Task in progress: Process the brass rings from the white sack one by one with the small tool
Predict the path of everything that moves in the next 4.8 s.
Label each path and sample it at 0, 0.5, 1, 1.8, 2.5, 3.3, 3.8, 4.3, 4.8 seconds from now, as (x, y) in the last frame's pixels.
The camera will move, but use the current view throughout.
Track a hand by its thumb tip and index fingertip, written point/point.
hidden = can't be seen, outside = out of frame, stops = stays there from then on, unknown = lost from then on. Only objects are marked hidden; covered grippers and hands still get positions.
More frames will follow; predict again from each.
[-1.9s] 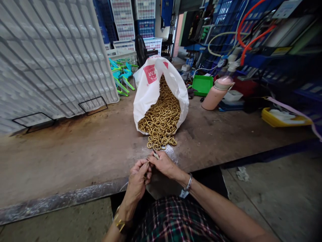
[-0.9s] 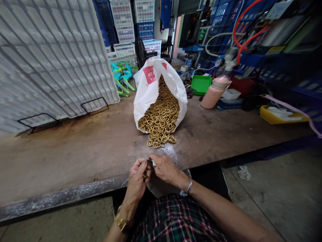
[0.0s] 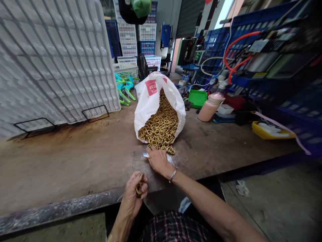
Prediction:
small trimming knife: (146, 155) (153, 156) (153, 164) (152, 163) (148, 173) (142, 151) (141, 150) (146, 158) (153, 161)
handful of brass rings: (139, 189) (137, 184) (135, 178) (143, 188) (142, 188) (137, 187) (134, 184) hidden hidden
brass ring: hidden (147, 158) (144, 167) (145, 170) (144, 172) (141, 175) hidden hidden hidden
left hand: (142, 174)/(142, 178) (141, 170)/(139, 173) (143, 169)/(144, 172) (145, 170)/(145, 175) (143, 171)/(143, 177) (140, 172)/(140, 177) (137, 171)/(138, 172) (139, 164)/(138, 160) (143, 165)/(143, 170)
right hand: (150, 155)/(148, 152) (149, 156)/(147, 156) (145, 165)/(145, 167) (146, 165)/(145, 169) (151, 176)/(146, 174) (147, 149)/(145, 148) (146, 148)/(145, 148) (147, 160)/(145, 160) (147, 162)/(148, 165)

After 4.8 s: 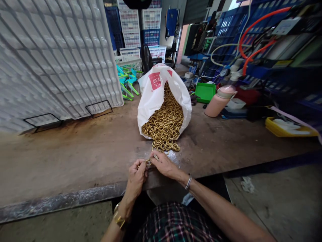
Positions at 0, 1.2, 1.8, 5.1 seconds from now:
small trimming knife: (156, 157) (157, 158) (153, 166) (159, 161)
right hand: (151, 159)/(151, 162) (150, 159)/(151, 167) (156, 168)/(151, 167) (153, 162)/(156, 165)

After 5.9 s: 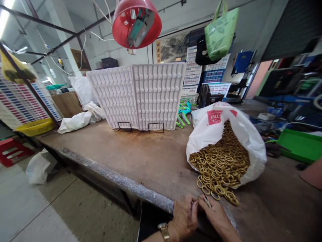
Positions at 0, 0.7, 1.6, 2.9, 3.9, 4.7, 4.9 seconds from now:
small trimming knife: (207, 202) (208, 205) (208, 215) (216, 200) (210, 203) stops
left hand: (195, 204)/(199, 205) (200, 205)/(199, 212) (201, 206)/(200, 214) (199, 205)/(199, 208) (200, 203)/(199, 210) (200, 202)/(199, 209) (199, 202)/(197, 208)
right hand: (198, 198)/(198, 205) (199, 199)/(197, 206) (206, 214)/(200, 211) (222, 205)/(218, 199) (201, 198)/(203, 208) (201, 198)/(201, 206) (200, 198)/(201, 206)

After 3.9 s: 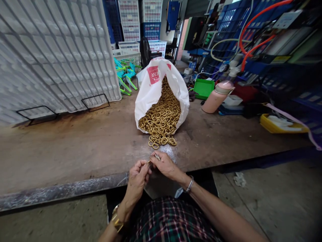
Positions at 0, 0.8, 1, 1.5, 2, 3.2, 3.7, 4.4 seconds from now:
small trimming knife: (157, 157) (157, 156) (157, 156) (153, 163) (156, 154) (154, 156) (153, 155) (152, 162)
right hand: (150, 157)/(153, 164) (150, 157)/(151, 163) (150, 157)/(151, 164) (155, 165)/(150, 165) (160, 156)/(156, 151) (147, 157)/(150, 164) (148, 157)/(148, 162) (151, 163)/(149, 165)

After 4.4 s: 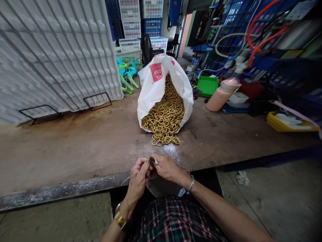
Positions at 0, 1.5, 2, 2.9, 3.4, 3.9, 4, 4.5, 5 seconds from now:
small trimming knife: (155, 161) (159, 145) (156, 149) (153, 162) (150, 170) (151, 169) (151, 168) (158, 147) (159, 149)
handful of brass rings: hidden (143, 167) hidden hidden hidden hidden hidden (141, 190) (142, 182)
brass ring: hidden (152, 145) (149, 154) (145, 170) (143, 173) (145, 170) (145, 170) (145, 175) hidden
brass ring: hidden hidden hidden (156, 151) (156, 151) (156, 151) (156, 151) (155, 155) (153, 160)
left hand: (148, 161)/(149, 166) (146, 154)/(145, 153) (148, 153)/(148, 156) (143, 173)/(143, 177) (139, 177)/(140, 180) (142, 173)/(142, 178) (145, 176)/(144, 180) (144, 173)/(145, 175) (147, 168)/(144, 165)
right hand: (155, 162)/(152, 165) (155, 145)/(154, 147) (149, 150)/(152, 154) (145, 163)/(147, 168) (153, 173)/(147, 170) (156, 171)/(150, 167) (157, 169)/(152, 164) (158, 149)/(159, 146) (161, 152)/(159, 149)

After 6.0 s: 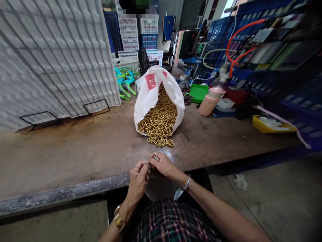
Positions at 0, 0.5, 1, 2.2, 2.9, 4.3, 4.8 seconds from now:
small trimming knife: (156, 157) (157, 156) (159, 156) (164, 147) (158, 150) (152, 156) (149, 160)
handful of brass rings: hidden hidden hidden (147, 176) (145, 168) stops
brass ring: hidden hidden hidden hidden (153, 151) (148, 155) (147, 156)
left hand: (149, 163)/(150, 167) (151, 160)/(151, 165) (151, 162)/(149, 166) (150, 162)/(150, 168) (147, 155)/(146, 158) (146, 156)/(146, 161) (146, 157)/(146, 162)
right hand: (150, 159)/(152, 164) (152, 156)/(152, 161) (154, 156)/(151, 159) (165, 148)/(163, 142) (157, 151)/(153, 149) (152, 157)/(149, 158) (152, 162)/(148, 158)

